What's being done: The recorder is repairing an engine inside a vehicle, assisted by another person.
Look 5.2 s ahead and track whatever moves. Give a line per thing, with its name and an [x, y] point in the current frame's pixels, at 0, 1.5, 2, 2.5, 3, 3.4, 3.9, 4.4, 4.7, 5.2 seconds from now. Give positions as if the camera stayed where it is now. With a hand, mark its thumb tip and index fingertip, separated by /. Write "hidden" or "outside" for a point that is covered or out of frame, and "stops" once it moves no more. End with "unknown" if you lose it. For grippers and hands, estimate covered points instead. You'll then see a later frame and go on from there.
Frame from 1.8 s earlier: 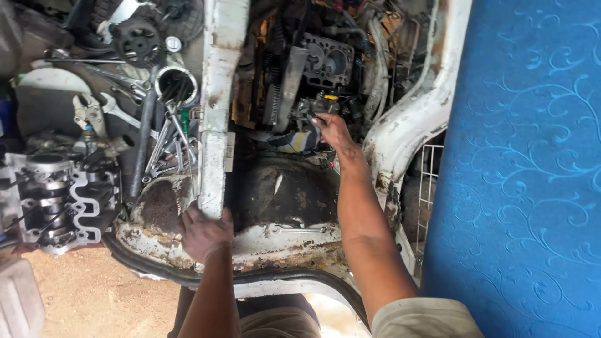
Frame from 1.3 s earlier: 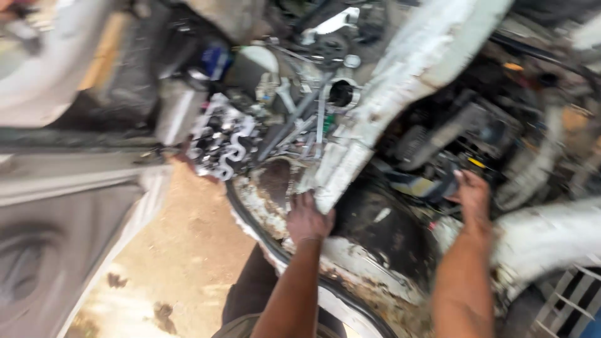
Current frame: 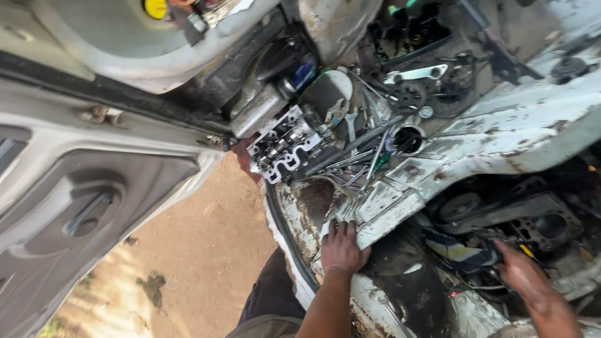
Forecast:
dark striped rag with yellow patch: [460, 252] [460, 252] [460, 252] [468, 299] outside outside outside [298, 323] outside outside
left hand: [370, 250]/[351, 221] [361, 267]/[337, 240] [358, 267]/[338, 235] [357, 265]/[337, 234] [367, 273]/[341, 241] [358, 273]/[344, 235] [322, 316]/[334, 313] [299, 323]/[320, 318] outside outside
right hand: [496, 268]/[499, 239] [466, 282]/[473, 272] [469, 278]/[479, 265] [474, 309]/[484, 301] outside outside outside outside outside outside

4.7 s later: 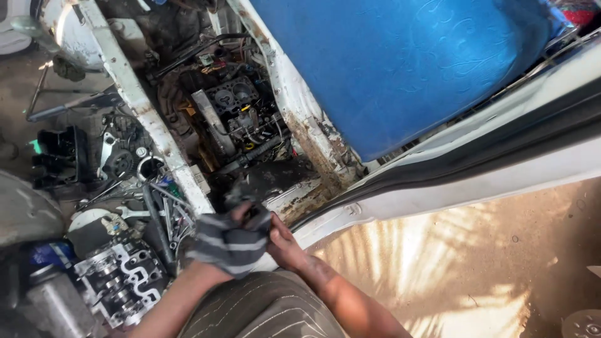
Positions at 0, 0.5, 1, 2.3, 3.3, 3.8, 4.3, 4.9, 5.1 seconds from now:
dark striped rag with yellow patch: [230, 241] [249, 232] [202, 225] [262, 207] [300, 241] [242, 249] [215, 267] [244, 240] [242, 240]
small silver wrench: [284, 193] [284, 193] [284, 193] [284, 193] [284, 193] [284, 193] [278, 193] [263, 221] [255, 238]
left hand: [263, 240]/[256, 210] [267, 242]/[272, 231] [206, 220]/[209, 217] [221, 172]/[213, 164] [243, 186]/[232, 171] [240, 238]/[240, 238] [204, 264]/[207, 263] [245, 239]/[238, 225] [237, 251]/[236, 238]
right hand: [270, 235]/[252, 220] [280, 217]/[257, 221] [258, 266]/[245, 242] [273, 218]/[266, 208] [303, 238]/[296, 234] [298, 199]/[287, 188] [285, 188]/[284, 192] [271, 217]/[269, 214] [263, 224]/[256, 219]

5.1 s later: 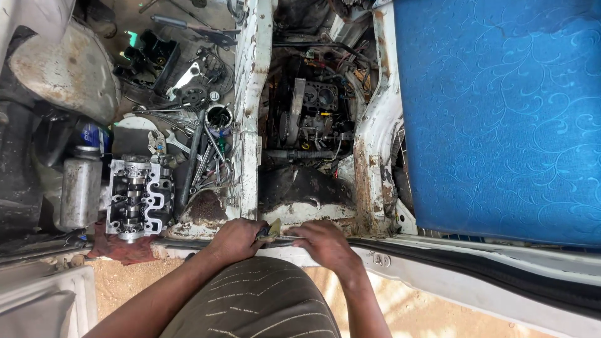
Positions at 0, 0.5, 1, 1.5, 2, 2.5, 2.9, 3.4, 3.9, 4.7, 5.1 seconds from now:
dark striped rag with yellow patch: [268, 232] [253, 215] [259, 216] [270, 218] [313, 196] [250, 214] [285, 241] [296, 230] [300, 242] [293, 201] [324, 199]
small silver wrench: [285, 238] [268, 228] [242, 209] [246, 214] [249, 204] [216, 194] [194, 185] [200, 174] [205, 166] hidden hidden
left hand: [262, 240]/[264, 227] [265, 205]/[246, 222] [257, 210]/[262, 218] [242, 192]/[264, 205] [252, 185]/[277, 192] [231, 186]/[256, 191] [202, 189]/[207, 192] [210, 182]/[198, 180] [212, 179]/[201, 169] [285, 191]/[286, 208] [295, 189]/[294, 192]
right hand: [301, 231]/[297, 223] [281, 243]/[288, 242] [267, 226]/[261, 206] [266, 255]/[264, 204] [319, 210]/[319, 203] [262, 239]/[252, 222] [298, 258]/[291, 245] [300, 248]/[301, 246] [305, 259]/[304, 253] [298, 222]/[301, 206] [352, 215]/[359, 191]

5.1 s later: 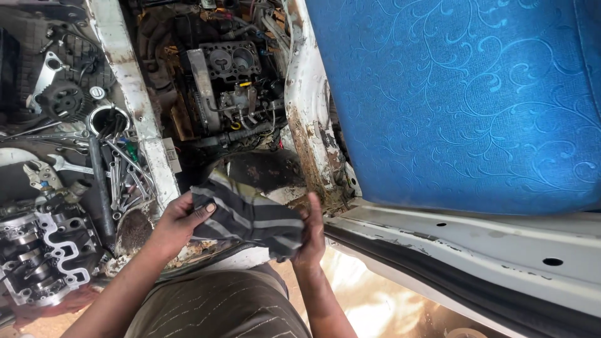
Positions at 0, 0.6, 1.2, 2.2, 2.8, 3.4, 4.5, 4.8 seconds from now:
dark striped rag with yellow patch: [246, 216] [225, 206] [205, 175] stops
left hand: [214, 207]/[216, 208] [230, 208]/[223, 189] [206, 189]/[198, 183] [122, 195]/[113, 197] [120, 196]/[113, 194] [124, 200]/[113, 206] [124, 198]/[125, 199] [121, 199]/[118, 194]
right hand: [282, 227]/[286, 195] [224, 229]/[220, 209] [227, 207]/[228, 193] [227, 201]/[230, 187] [226, 201]/[226, 188] [227, 197]/[228, 186] stops

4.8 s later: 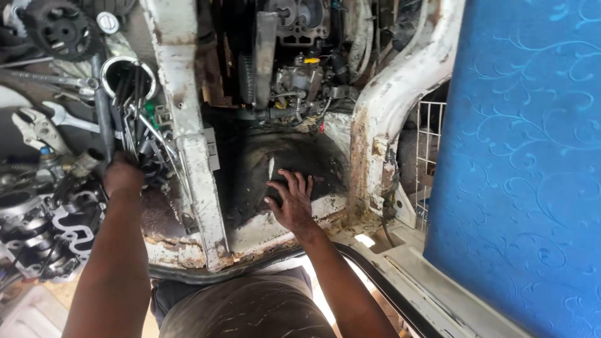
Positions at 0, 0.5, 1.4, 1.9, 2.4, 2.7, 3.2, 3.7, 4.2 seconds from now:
slim silver ring-ended wrench: hidden [119, 176] [272, 146] [279, 122] [265, 130] [265, 125] [270, 123] [271, 125] [264, 122]
left hand: [135, 166]/[130, 157] [142, 194]/[125, 191] [241, 172]/[242, 157] [235, 167]/[232, 158] [233, 168]/[231, 160] [233, 168]/[231, 158] [234, 166]/[231, 156] stops
right hand: [268, 198]/[271, 184] [267, 200]/[270, 185] [271, 143]/[272, 132] [282, 128]/[280, 124] [271, 128]/[274, 119] [270, 122]/[273, 112] [264, 125]/[274, 112] [262, 126]/[269, 111] [257, 140]/[266, 137]

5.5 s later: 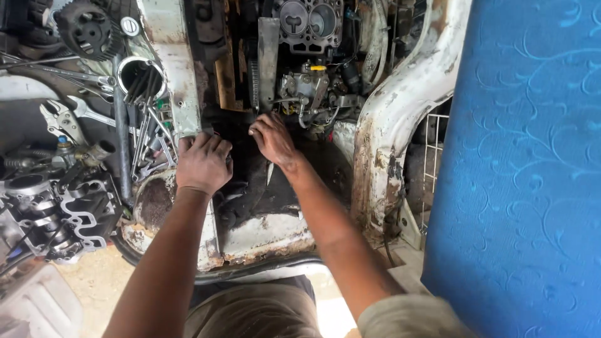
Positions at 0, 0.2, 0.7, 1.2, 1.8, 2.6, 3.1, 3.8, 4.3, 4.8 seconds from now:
left hand: [229, 161]/[228, 149] [249, 137]/[248, 129] [279, 127]/[274, 122] [281, 123]/[266, 123] [277, 123]/[264, 126] [273, 122]/[264, 123] [272, 122]/[267, 127] [275, 122]/[267, 124] [280, 127]/[267, 124] [274, 124]/[269, 120]
right hand: [249, 145]/[254, 146] [255, 143]/[256, 128] [271, 168]/[279, 147] [266, 176]/[280, 151] [261, 170]/[279, 145] [258, 171]/[275, 151] [257, 176]/[272, 154] [261, 169]/[271, 155] [260, 166]/[277, 144] [257, 164]/[277, 143]

